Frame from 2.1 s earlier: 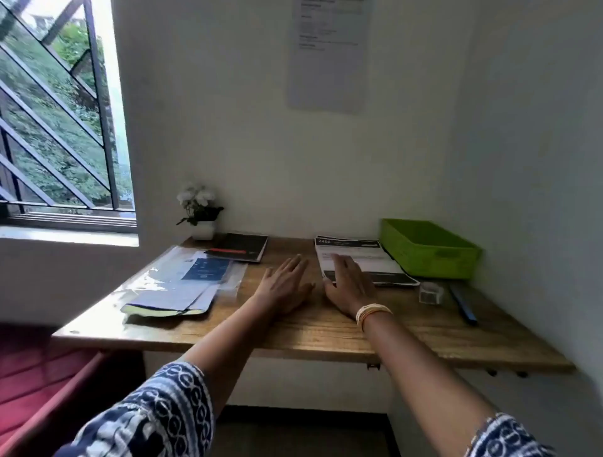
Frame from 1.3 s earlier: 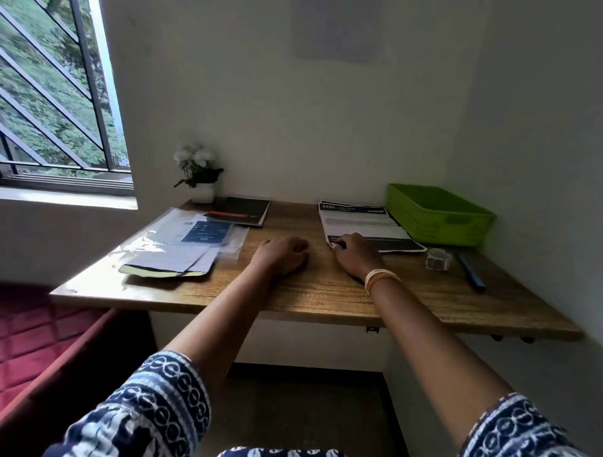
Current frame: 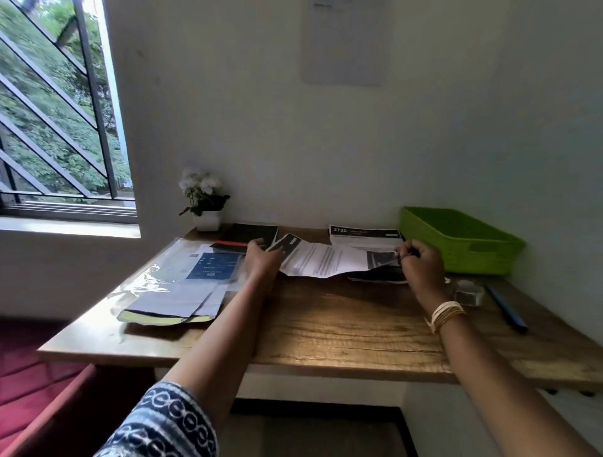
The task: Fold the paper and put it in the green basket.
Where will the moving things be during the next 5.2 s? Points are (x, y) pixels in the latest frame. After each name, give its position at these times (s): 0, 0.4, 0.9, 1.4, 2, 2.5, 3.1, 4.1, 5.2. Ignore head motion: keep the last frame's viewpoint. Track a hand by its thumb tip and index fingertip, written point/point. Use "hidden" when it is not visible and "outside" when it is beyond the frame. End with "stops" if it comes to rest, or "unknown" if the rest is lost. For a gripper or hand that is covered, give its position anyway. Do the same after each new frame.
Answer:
printed paper sheet with black bands: (332, 260) (339, 268) (348, 263) (364, 266) (351, 263) (347, 268) (330, 268) (340, 263) (327, 278)
left hand: (284, 252)/(261, 239) (290, 256)/(283, 241) (291, 261)/(274, 245) (313, 250)/(316, 255) (316, 264)/(300, 247) (327, 257)/(322, 246) (317, 272)/(313, 255) (325, 268)/(329, 263) (325, 288)/(326, 266)
right hand: (405, 262)/(395, 262) (371, 255)/(377, 263) (324, 275)/(321, 269) (342, 244)/(335, 258) (334, 261)/(333, 269) (334, 250)/(335, 265) (345, 261)/(340, 265) (348, 266)/(343, 258) (320, 281)/(326, 268)

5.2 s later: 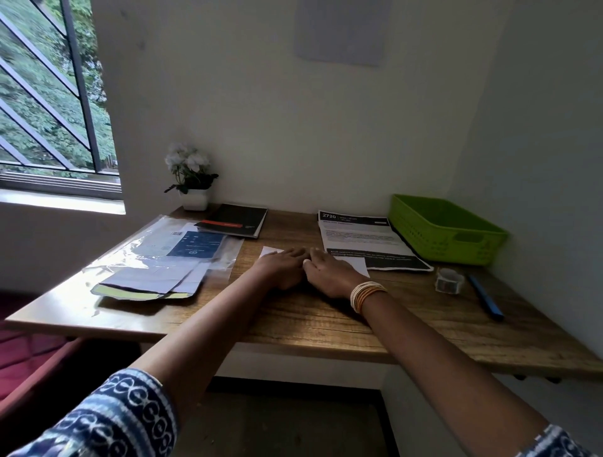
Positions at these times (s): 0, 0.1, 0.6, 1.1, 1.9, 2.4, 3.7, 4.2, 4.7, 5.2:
printed paper sheet with black bands: (310, 260) (311, 261) (319, 264) (311, 262) (327, 262) (330, 257) (335, 260) stops
white envelope: (153, 272) (153, 272) (153, 272) (153, 272) (153, 272) (153, 272) (153, 272) (145, 267) (167, 213) (239, 149)
left hand: (308, 270)/(311, 249) (305, 265)/(305, 247) (292, 263)/(289, 246) (296, 264)/(297, 248) (293, 262)/(295, 244) (280, 270)/(280, 271) (100, 268)/(124, 238) (95, 267)/(121, 232) (147, 261)/(147, 237) (188, 188)/(184, 186)
right hand: (304, 263)/(311, 251) (309, 266)/(318, 252) (340, 272)/(354, 256) (312, 268)/(318, 252) (326, 272)/(358, 260) (317, 269)/(339, 254) (135, 300)/(136, 277) (148, 283)/(149, 280) (190, 183)/(177, 181) (308, 77)/(303, 80)

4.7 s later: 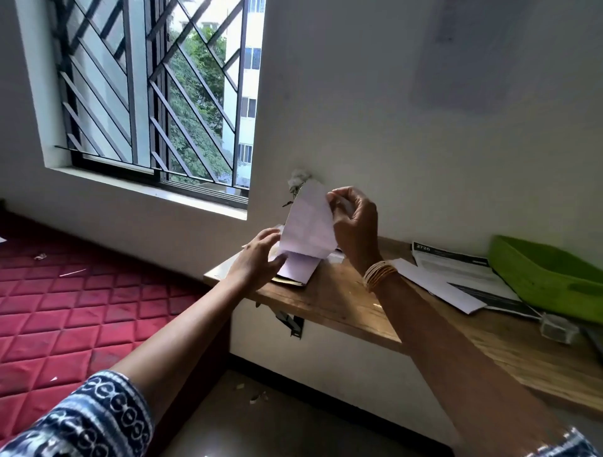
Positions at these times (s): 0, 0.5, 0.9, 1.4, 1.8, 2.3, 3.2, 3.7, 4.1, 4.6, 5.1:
printed paper sheet with black bands: (435, 285) (435, 285) (435, 285) (435, 285) (418, 274) (433, 288) (408, 280) (402, 278) (399, 283) (395, 275) (387, 266)
white envelope: (307, 221) (368, 181) (376, 210) (341, 251) (345, 253) (346, 252) (342, 242) (341, 243) (348, 244) (353, 247) (360, 247)
left hand: (285, 255)/(285, 238) (330, 205)/(327, 204) (332, 201)/(336, 196) (331, 254)/(336, 248) (368, 277)/(361, 265) (363, 278)/(365, 267) (366, 259)/(362, 262) (373, 261)/(370, 263) (370, 259)/(368, 260) (374, 262)/(373, 262) (371, 259)/(376, 258)
right hand: (334, 202)/(326, 199) (443, 136)/(439, 138) (425, 217)/(419, 213) (366, 276)/(356, 271) (403, 269)/(411, 263) (413, 279)/(437, 278) (397, 279)/(394, 265) (391, 277)/(393, 283) (396, 275)/(399, 285) (399, 269)/(402, 272) (396, 266)/(397, 261)

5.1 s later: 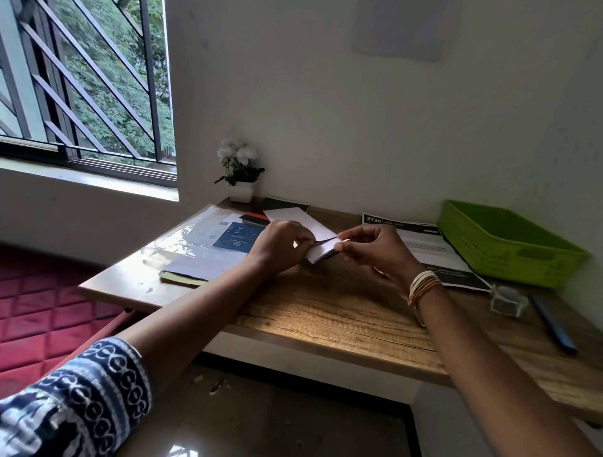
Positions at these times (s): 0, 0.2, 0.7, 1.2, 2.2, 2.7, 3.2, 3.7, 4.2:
white envelope: (301, 226) (311, 230) (316, 236) (315, 233) (315, 239) (319, 234) (327, 209) (345, 262) (350, 269)
left hand: (310, 241)/(316, 240) (315, 245)/(322, 242) (321, 257)/(328, 252) (317, 252)/(318, 249) (308, 270)/(316, 256) (317, 269)/(318, 254) (293, 209)/(289, 221) (292, 253)/(285, 254) (318, 266)/(299, 257)
right hand: (336, 249)/(339, 241) (333, 253)/(340, 246) (344, 260)/(341, 252) (343, 262)/(338, 257) (341, 263)/(343, 271) (330, 248)/(337, 247) (350, 205)/(350, 220) (398, 269)/(399, 271) (401, 284)/(401, 281)

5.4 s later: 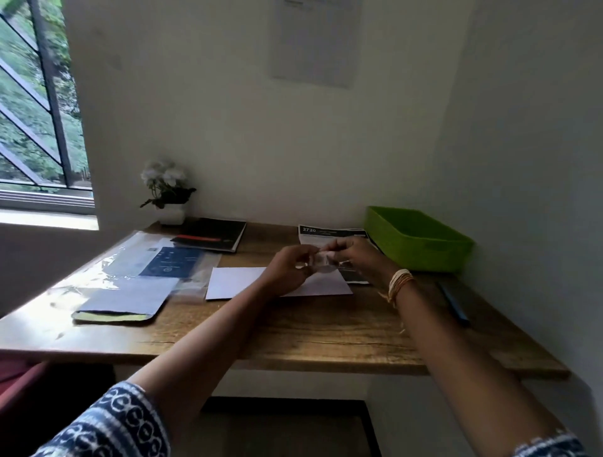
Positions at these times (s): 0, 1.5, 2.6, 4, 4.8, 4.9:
roll of stamp stickers: (322, 261) (377, 279) hidden (410, 297) stops
small stamp sticker: hidden (391, 245) (326, 253) hidden hidden hidden
left hand: (316, 269)/(321, 256) (371, 274)/(383, 272) (313, 259)/(308, 256) (317, 270)/(317, 265) (319, 270)/(324, 263) (319, 270)/(324, 267)
right hand: (331, 258)/(324, 256) (398, 247)/(401, 244) (333, 258)/(331, 254) (332, 275)/(318, 267) (330, 281)/(324, 274) (330, 281)/(324, 278)

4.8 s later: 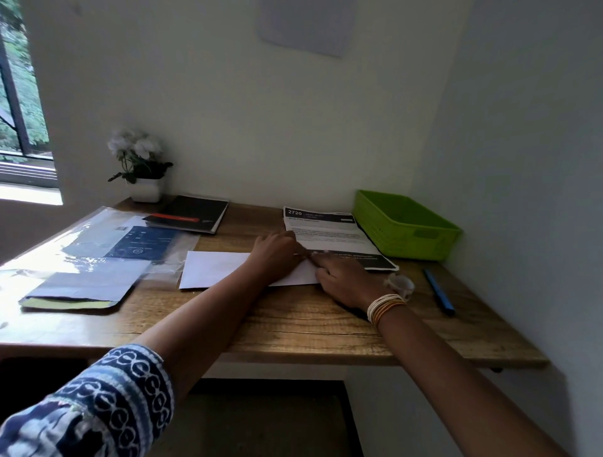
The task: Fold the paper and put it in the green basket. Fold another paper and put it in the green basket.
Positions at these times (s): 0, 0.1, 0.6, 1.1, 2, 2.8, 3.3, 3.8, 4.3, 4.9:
white envelope: (261, 269) (261, 269) (261, 269) (262, 270) (274, 247) (296, 237) (367, 192) (406, 205) (414, 217) hidden
small stamp sticker: hidden hidden (314, 256) (317, 259) (253, 202) (271, 190) (335, 152) hidden hidden hidden
left hand: (305, 255)/(311, 248) (306, 255)/(310, 252) (305, 255)/(309, 252) (306, 262)/(287, 248) (251, 230)/(250, 233) (281, 216)/(278, 229) (363, 227)/(362, 225) (405, 219)/(401, 214) (394, 216)/(387, 219) (290, 237)/(299, 230)
right hand: (317, 267)/(310, 260) (317, 267)/(310, 263) (320, 264)/(316, 259) (318, 271)/(314, 258) (297, 245)/(294, 252) (314, 255)/(320, 237) (386, 226)/(383, 216) (432, 223)/(429, 215) (421, 218)/(428, 219) (334, 240)/(340, 242)

